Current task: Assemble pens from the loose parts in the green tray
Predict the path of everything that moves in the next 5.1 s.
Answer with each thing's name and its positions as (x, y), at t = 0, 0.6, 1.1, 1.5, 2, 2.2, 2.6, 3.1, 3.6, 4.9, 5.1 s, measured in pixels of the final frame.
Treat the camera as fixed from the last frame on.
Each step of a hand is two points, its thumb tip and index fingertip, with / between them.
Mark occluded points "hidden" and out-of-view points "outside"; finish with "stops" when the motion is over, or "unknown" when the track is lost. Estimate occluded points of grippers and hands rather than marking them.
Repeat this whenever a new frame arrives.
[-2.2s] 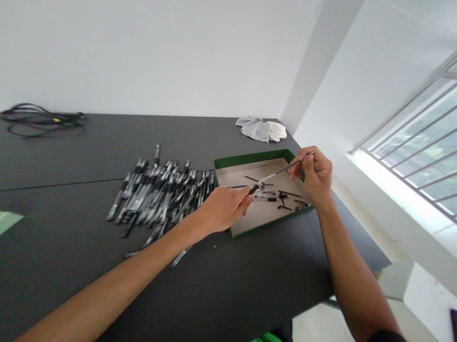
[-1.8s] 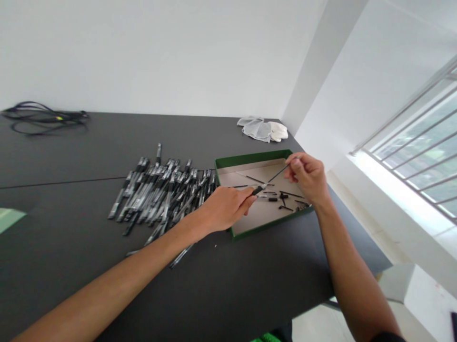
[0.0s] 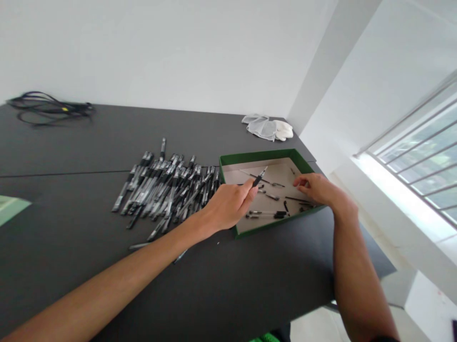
thin ink refill: (264, 171) (265, 170) (266, 172) (262, 168) (255, 174) (258, 173) (261, 176) (261, 177) (266, 181) hidden hidden
silver pen tip cone: hidden hidden hidden hidden hidden hidden hidden hidden (286, 169) (269, 181) (269, 182)
left hand: (258, 190)/(256, 192) (258, 190)/(254, 196) (257, 190)/(254, 196) (254, 188)/(253, 198) (250, 191)/(248, 201) (251, 191)/(249, 201) (253, 191)/(251, 200) (253, 192)/(253, 198) (258, 195)/(255, 196) (260, 197)/(255, 197) (259, 197)/(262, 187)
right hand: (299, 189)/(294, 188) (304, 208)/(299, 207) (285, 207)/(285, 207) (280, 198)/(278, 197) (302, 192)/(298, 197) (305, 200)/(304, 205) (314, 203)/(317, 210) (309, 206)/(312, 210) (284, 175)/(279, 171) (265, 187)/(265, 181) (269, 191)/(262, 183)

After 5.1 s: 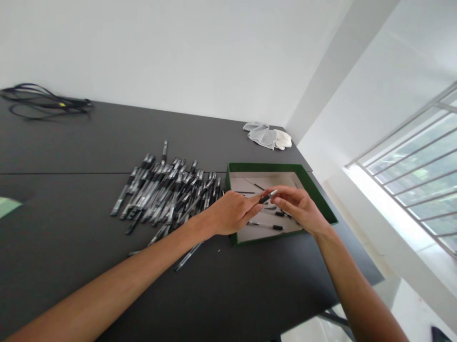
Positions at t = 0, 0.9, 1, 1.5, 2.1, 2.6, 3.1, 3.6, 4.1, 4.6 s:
clear pen barrel with black grip: (261, 200) (262, 200) (262, 200) (262, 199) (260, 199) (258, 198) (249, 195) (251, 196) (257, 196) (260, 199)
silver pen tip cone: (273, 193) (274, 192) (274, 193) (273, 191) (271, 190) (269, 189) (254, 185) (259, 185) (266, 186) (271, 191)
clear pen cap with black clip: hidden hidden hidden hidden hidden hidden hidden (280, 197) (292, 184) (280, 186)
left hand: (262, 207)/(264, 197) (263, 207)/(261, 202) (264, 208)/(261, 204) (262, 207)/(259, 204) (262, 206)/(258, 206) (262, 204)/(255, 209) (253, 202)/(247, 213) (254, 203)/(250, 213) (261, 204)/(252, 214) (262, 207)/(255, 207)
right hand: (273, 202)/(266, 194) (275, 204)/(269, 188) (276, 203)/(271, 192) (294, 196)/(291, 197) (295, 208)/(293, 209) (288, 197)/(283, 196) (272, 198)/(268, 195) (285, 199)/(282, 195) (287, 188)/(288, 184) (287, 184)/(278, 183)

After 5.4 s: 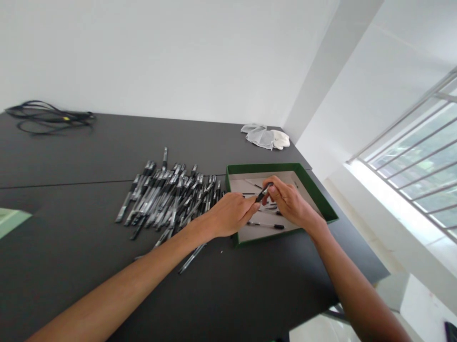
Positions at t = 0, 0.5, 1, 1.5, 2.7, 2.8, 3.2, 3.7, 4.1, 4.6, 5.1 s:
clear pen barrel with black grip: (258, 199) (254, 194) (184, 210) hidden hidden hidden hidden hidden hidden hidden hidden
clear pen cap with black clip: (266, 188) (262, 180) hidden hidden hidden hidden hidden hidden hidden hidden hidden
clear pen barrel with black grip: (271, 210) (271, 210) (271, 210) (271, 210) (269, 207) (273, 212) (270, 202) (259, 195) stops
thin ink refill: hidden hidden hidden hidden hidden hidden hidden hidden (277, 193) (281, 203) (291, 174)
left hand: (261, 205)/(254, 212) (259, 200)/(258, 209) (208, 195)/(188, 207) (214, 168)/(218, 177) (255, 216)/(254, 225) (256, 216)/(256, 224) (264, 211)/(261, 214) (257, 206)/(260, 204) stops
right hand: (269, 189)/(261, 190) (277, 201)/(273, 201) (277, 199)/(273, 200) (280, 200)/(276, 195) (276, 214)/(276, 210) (278, 216)/(277, 213) (273, 201)/(268, 189) (278, 201)/(272, 196) (282, 198)/(277, 188) (280, 203)/(277, 203) (295, 185)/(288, 172)

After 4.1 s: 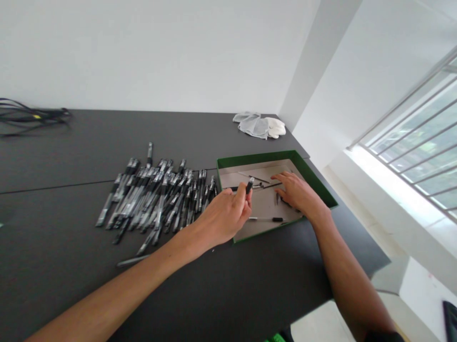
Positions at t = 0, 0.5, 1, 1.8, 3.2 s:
thin ink refill: (271, 185) (276, 196) (282, 164) (286, 170) (259, 183)
right hand: (276, 190)/(272, 180) (275, 196)/(272, 196) (286, 176)/(279, 162) (294, 164)/(283, 172) (286, 187)/(282, 187)

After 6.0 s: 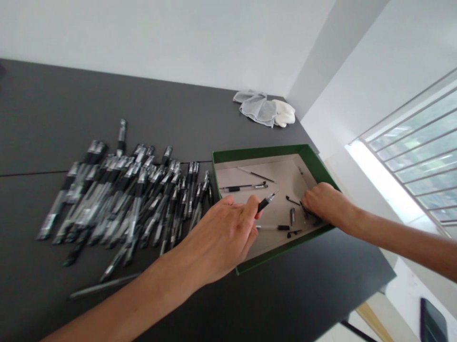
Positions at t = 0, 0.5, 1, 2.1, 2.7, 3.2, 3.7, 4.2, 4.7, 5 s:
silver pen tip cone: hidden hidden (296, 192) (277, 197) (277, 201) (274, 205) (277, 201) (276, 200) (276, 199) (277, 196)
left hand: (255, 220)/(261, 214) (255, 220)/(260, 213) (255, 218)/(260, 212) (257, 219)/(256, 214) (258, 220)/(259, 207) (257, 221)/(258, 211) (257, 221)/(262, 202) (258, 220)/(259, 209) stops
right hand: (310, 203)/(310, 209) (310, 206)/(313, 212) (302, 195)/(296, 200) (278, 197)/(279, 196) (279, 203)/(263, 195) (265, 205)/(270, 207) (274, 206)/(268, 202) (273, 205)/(271, 202) (275, 203)/(265, 202) (274, 201)/(266, 192)

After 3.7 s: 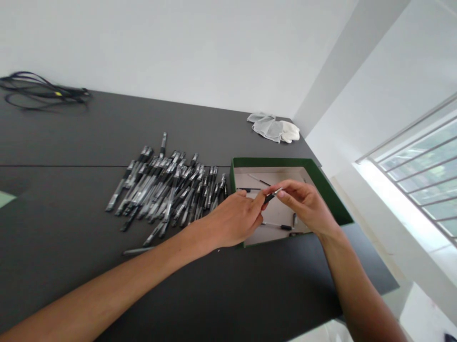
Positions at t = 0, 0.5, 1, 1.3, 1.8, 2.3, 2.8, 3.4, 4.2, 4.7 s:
clear pen cap with black clip: hidden hidden hidden hidden hidden (301, 212) (301, 188) (300, 175) (292, 187) (282, 190)
left hand: (263, 210)/(267, 197) (264, 210)/(265, 203) (263, 209)/(265, 201) (263, 209)/(264, 202) (263, 210)/(264, 203) (262, 210)/(264, 202) (262, 210)/(263, 204) stops
right hand: (276, 194)/(271, 193) (275, 193)/(274, 194) (276, 192)/(269, 193) (276, 191)/(270, 186) (279, 189)/(269, 187) (300, 214)/(301, 215) (303, 195)/(290, 190) (302, 178)/(294, 171) (298, 180)/(288, 177) (283, 185)/(273, 185)

